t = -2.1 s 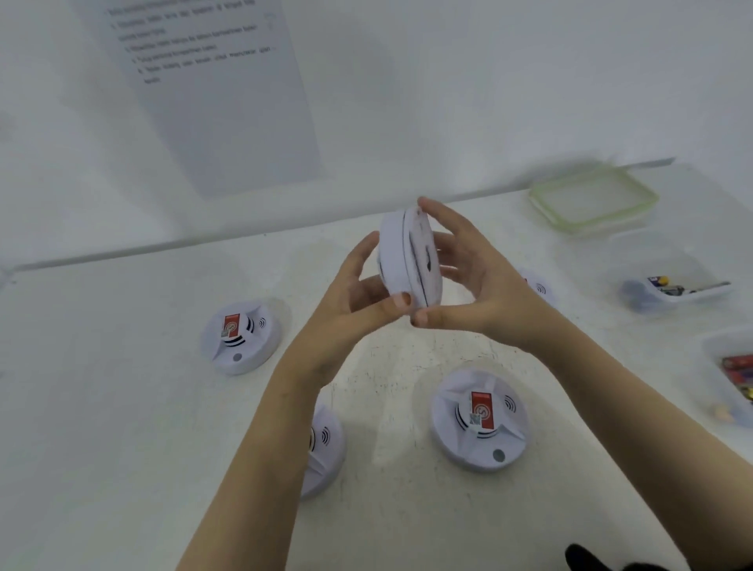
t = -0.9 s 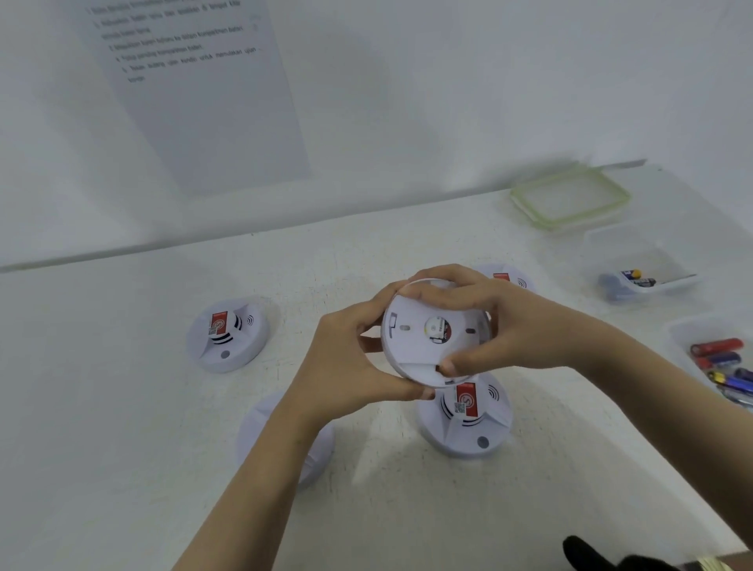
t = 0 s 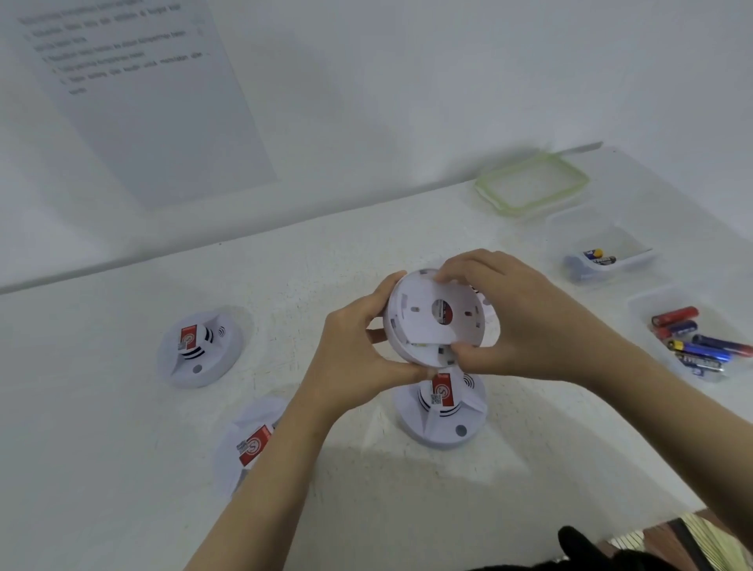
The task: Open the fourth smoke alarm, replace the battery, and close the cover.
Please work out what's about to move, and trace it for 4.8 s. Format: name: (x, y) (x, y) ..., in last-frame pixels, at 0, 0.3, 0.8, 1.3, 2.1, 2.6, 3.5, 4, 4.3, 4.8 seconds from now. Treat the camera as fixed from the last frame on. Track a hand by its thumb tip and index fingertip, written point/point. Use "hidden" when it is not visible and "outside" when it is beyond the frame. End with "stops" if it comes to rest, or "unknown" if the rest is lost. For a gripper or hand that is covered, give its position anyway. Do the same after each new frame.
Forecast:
white round smoke alarm: (433, 318) (408, 319) (382, 311) (306, 285) (445, 274) (560, 273) (658, 275) (651, 270) (687, 280) (703, 273)
white alarm cover plate: (440, 312) (414, 313) (390, 307) (395, 310) (392, 326) (390, 336) stops
red AA battery: hidden hidden hidden (329, 279) (470, 266) (580, 269) (662, 265) (698, 309) (719, 335) (719, 335)
red AA battery: hidden hidden hidden (318, 282) (456, 269) (562, 272) (645, 273) (638, 269) (673, 281) (675, 279)
left hand: (438, 370)/(410, 275) (411, 366)/(387, 273) (383, 364)/(360, 269) (329, 326)/(291, 259) (470, 336)/(408, 229) (573, 336)/(542, 232) (670, 331)/(645, 236) (675, 326)/(628, 224) (709, 333)/(673, 231) (727, 318)/(701, 222)
right hand: (452, 350)/(434, 285) (419, 349)/(399, 286) (417, 332)/(401, 283) (412, 330)/(393, 284) (484, 270)/(463, 229) (602, 248)/(593, 241) (699, 259)/(683, 222) (748, 302)/(710, 285) (727, 292)/(697, 212) (743, 298)/(672, 242)

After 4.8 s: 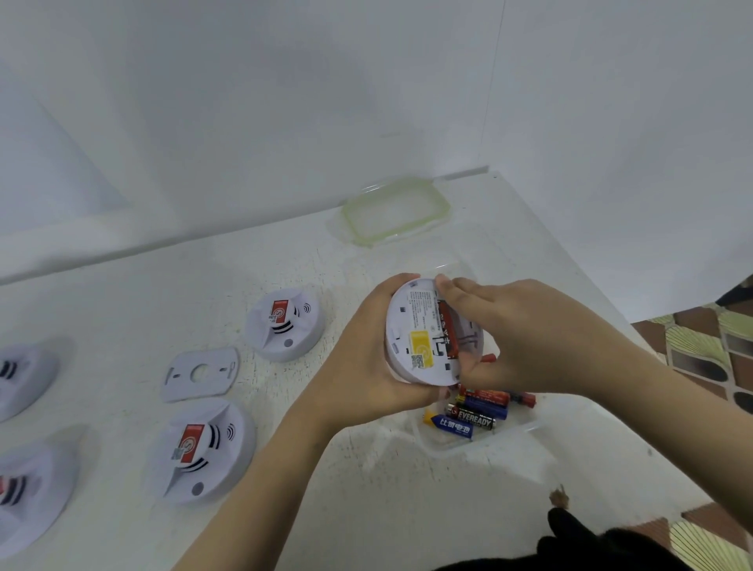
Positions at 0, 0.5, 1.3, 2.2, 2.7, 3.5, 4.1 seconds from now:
white round smoke alarm: (432, 332) (413, 318) (360, 275) (355, 269) (368, 266) (348, 264) (337, 270)
red AA battery: (448, 330) (443, 315) (500, 420) stops
blue and yellow AA battery: hidden hidden (417, 291) (405, 223) (390, 248) (369, 248) (358, 254)
left hand: (452, 383)/(432, 277) (430, 378)/(402, 275) (391, 311)/(341, 242) (385, 304)/(337, 234) (391, 306)/(347, 230) (380, 297)/(323, 229) (369, 301)/(311, 242)
right hand: (463, 362)/(437, 292) (453, 333)/(434, 308) (422, 275)/(415, 271) (411, 205)/(415, 198) (382, 231)/(381, 226) (399, 233)/(383, 181) (399, 303)/(393, 289)

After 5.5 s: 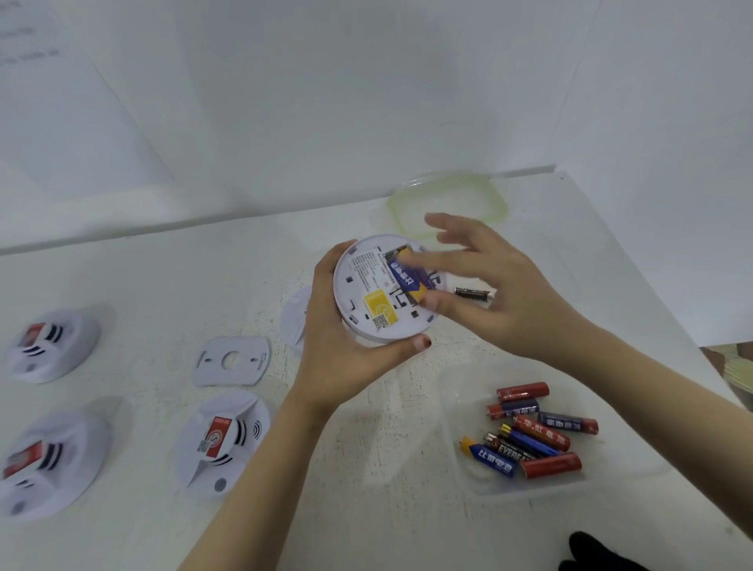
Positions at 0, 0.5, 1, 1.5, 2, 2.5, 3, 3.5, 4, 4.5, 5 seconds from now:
white round smoke alarm: (389, 287) (365, 302) (232, 333) (60, 368) (95, 337) (118, 324) (128, 326) (133, 327) stops
white alarm cover plate: (232, 360) (232, 360) (232, 360) (232, 360) (209, 329) (197, 302) (145, 322) stops
blue and yellow AA battery: (418, 270) (393, 277) (266, 309) (97, 350) (124, 328) (142, 318) hidden hidden hidden hidden hidden
blue and yellow AA battery: (408, 281) (376, 294) (225, 328) (45, 364) (82, 336) (107, 324) hidden hidden hidden hidden hidden
left hand: (433, 337)/(368, 247) (400, 352)/(332, 246) (278, 388)/(199, 281) (113, 434)/(44, 329) (117, 386)/(85, 301) (124, 372)/(111, 293) (124, 374)/(131, 293) (138, 371)/(130, 292) (140, 374)/(132, 292) stops
right hand: (422, 290)/(399, 250) (392, 315)/(373, 229) (262, 348)/(241, 262) (193, 344)/(195, 322) (198, 355)/(215, 315) (174, 327)/(213, 292) (141, 348)/(139, 295) (134, 344)/(134, 298) (121, 344)/(124, 292) (127, 349)/(151, 298) (114, 345)/(155, 299)

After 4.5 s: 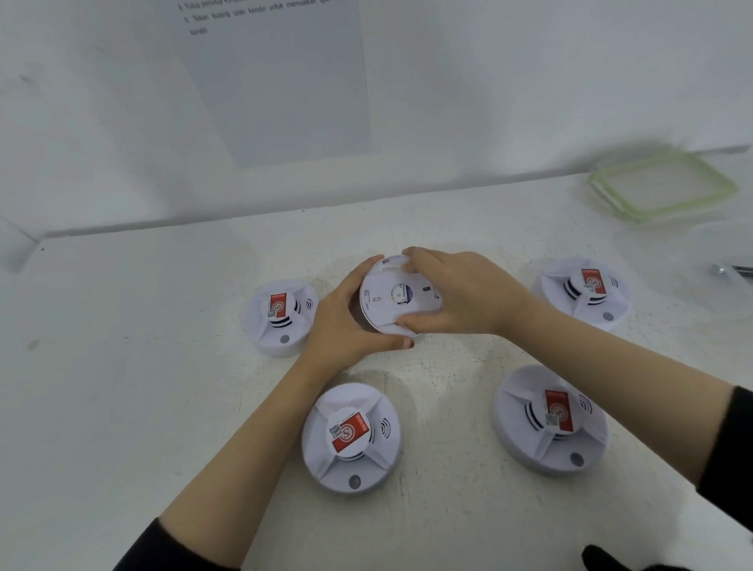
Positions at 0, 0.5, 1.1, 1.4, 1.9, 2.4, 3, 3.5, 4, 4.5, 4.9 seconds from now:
white round smoke alarm: (400, 297) (401, 295) (400, 267) (414, 271) (410, 284) (412, 286) stops
white alarm cover plate: (402, 294) (403, 291) (383, 268) hidden hidden hidden hidden hidden hidden hidden hidden
left hand: (416, 344)/(382, 261) (415, 342)/(384, 261) (431, 321)/(380, 221) (421, 324)/(389, 248) (423, 335)/(389, 257) (417, 337)/(391, 258) stops
right hand: (401, 321)/(410, 268) (393, 316)/(418, 270) (388, 271)/(405, 214) (443, 257)/(405, 245) (426, 301)/(413, 249) (420, 319)/(414, 252) (421, 321)/(413, 252) (420, 320)/(414, 253) (435, 312)/(413, 248) (440, 313)/(417, 250) (441, 314)/(416, 250)

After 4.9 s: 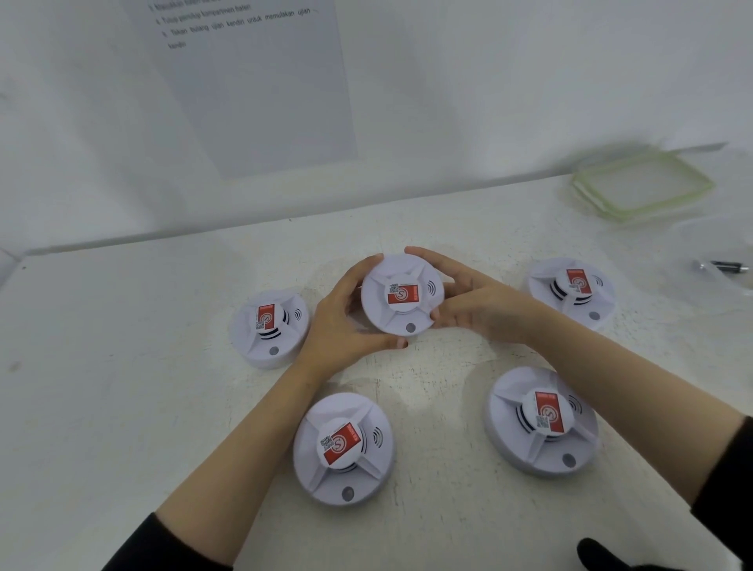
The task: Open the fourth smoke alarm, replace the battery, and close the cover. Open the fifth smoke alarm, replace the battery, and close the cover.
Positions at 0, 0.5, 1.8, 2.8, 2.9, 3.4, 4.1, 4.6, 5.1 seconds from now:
white round smoke alarm: (402, 295) (401, 296) (410, 302) (422, 319) (418, 319) (394, 355) stops
white round smoke alarm: (271, 328) (271, 328) (271, 328) (271, 328) (271, 328) (271, 328) (323, 298) (343, 313) (342, 335)
white alarm cover plate: hidden hidden hidden hidden hidden hidden (323, 286) (341, 304) (339, 330)
left hand: (406, 341)/(380, 264) (405, 341)/(379, 264) (409, 347)/(384, 269) (414, 361)/(400, 286) (408, 351)/(387, 276) (303, 361)/(265, 287) (321, 348)/(303, 259) (352, 381)/(322, 269) (360, 389)/(326, 286)
right hand: (430, 319)/(403, 257) (426, 319)/(402, 257) (436, 320)/(417, 261) (440, 330)/(423, 288) (435, 322)/(422, 277) (338, 326)/(323, 285) (344, 354)/(321, 227) (355, 344)/(326, 263) (353, 371)/(317, 304)

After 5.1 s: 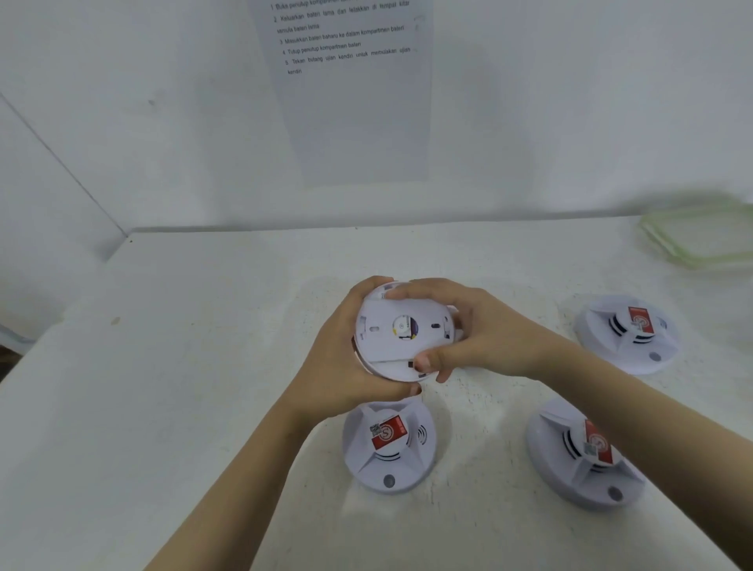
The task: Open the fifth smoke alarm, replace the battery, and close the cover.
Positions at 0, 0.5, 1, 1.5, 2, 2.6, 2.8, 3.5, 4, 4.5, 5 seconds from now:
white round smoke alarm: (405, 332) (402, 334) (406, 332) (406, 340) (409, 328) (412, 346) (414, 347) (332, 318) (342, 305) (539, 307) (735, 326)
white alarm cover plate: (405, 326) (403, 330) (408, 326) (408, 335) (410, 322) (416, 341) (417, 342) (395, 323) (393, 360) stops
blue and yellow AA battery: hidden hidden hidden hidden hidden hidden hidden (354, 309) (369, 295) (578, 304) outside
left hand: (415, 384)/(396, 286) (406, 392)/(396, 290) (418, 376)/(402, 286) (414, 392)/(404, 295) (420, 377)/(401, 283) (417, 395)/(414, 310) (422, 402)/(417, 317) (362, 364)/(337, 288) (377, 347)/(329, 267) (559, 381)/(519, 264) outside/(699, 262)
right hand: (413, 366)/(388, 300) (413, 364)/(374, 295) (417, 361)/(381, 294) (424, 375)/(373, 303) (415, 354)/(379, 289) (424, 380)/(389, 320) (426, 382)/(387, 324) (404, 352)/(373, 293) (408, 343)/(390, 293) (611, 307)/(584, 270) outside

